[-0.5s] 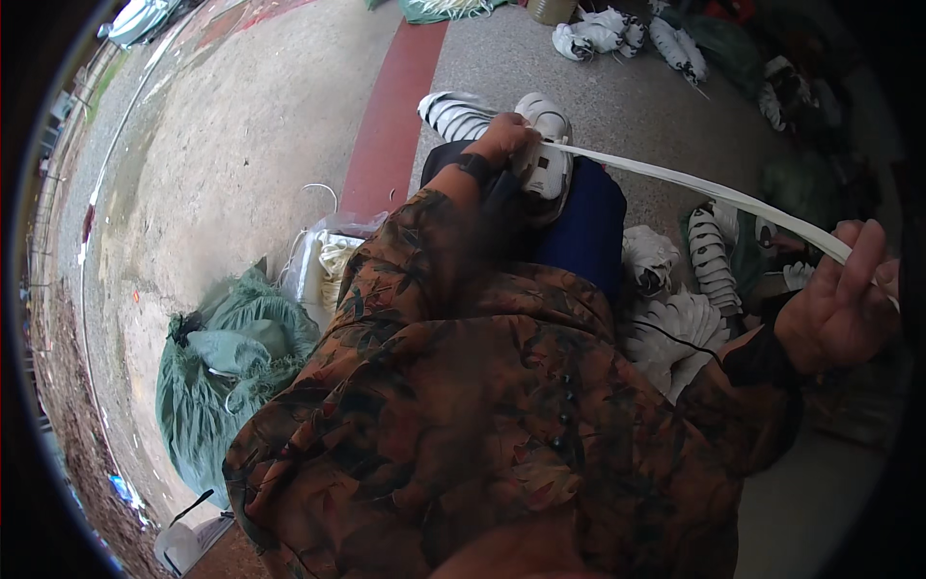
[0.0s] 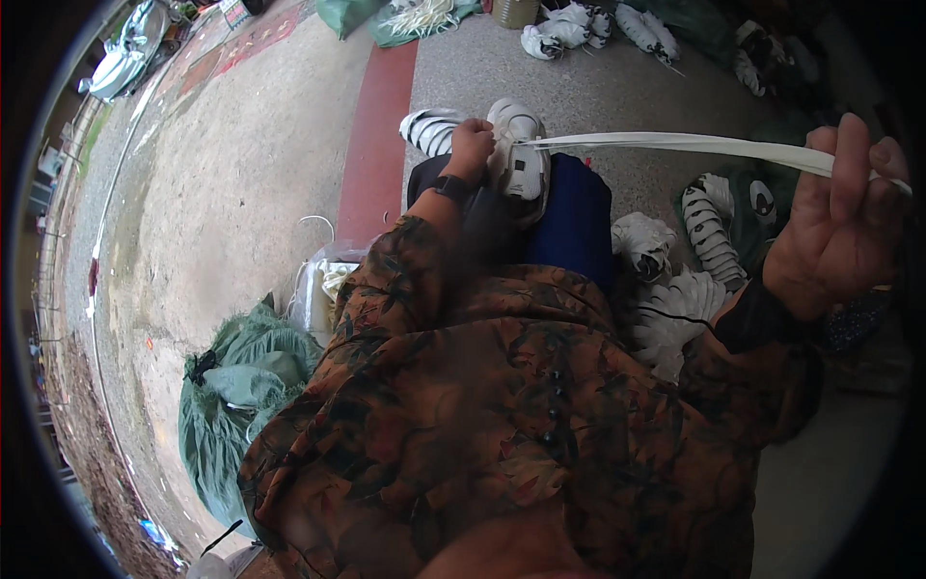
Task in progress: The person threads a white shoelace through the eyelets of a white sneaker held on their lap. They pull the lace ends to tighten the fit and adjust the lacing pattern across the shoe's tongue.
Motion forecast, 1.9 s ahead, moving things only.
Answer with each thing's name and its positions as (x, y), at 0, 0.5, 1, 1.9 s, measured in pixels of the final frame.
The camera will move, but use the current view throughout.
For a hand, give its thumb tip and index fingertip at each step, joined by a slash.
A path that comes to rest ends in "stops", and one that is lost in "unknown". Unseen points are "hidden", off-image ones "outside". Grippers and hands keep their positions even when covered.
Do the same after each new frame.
white shoelace: (694, 142) (511, 211) (533, 201) (535, 205)
left hand: (490, 135)/(494, 129) (537, 190)/(532, 194) (539, 194)/(540, 192) (537, 197)/(538, 194)
right hand: (887, 179)/(881, 161) (566, 103)/(554, 98) (528, 145)/(532, 142) (541, 139)/(539, 142)

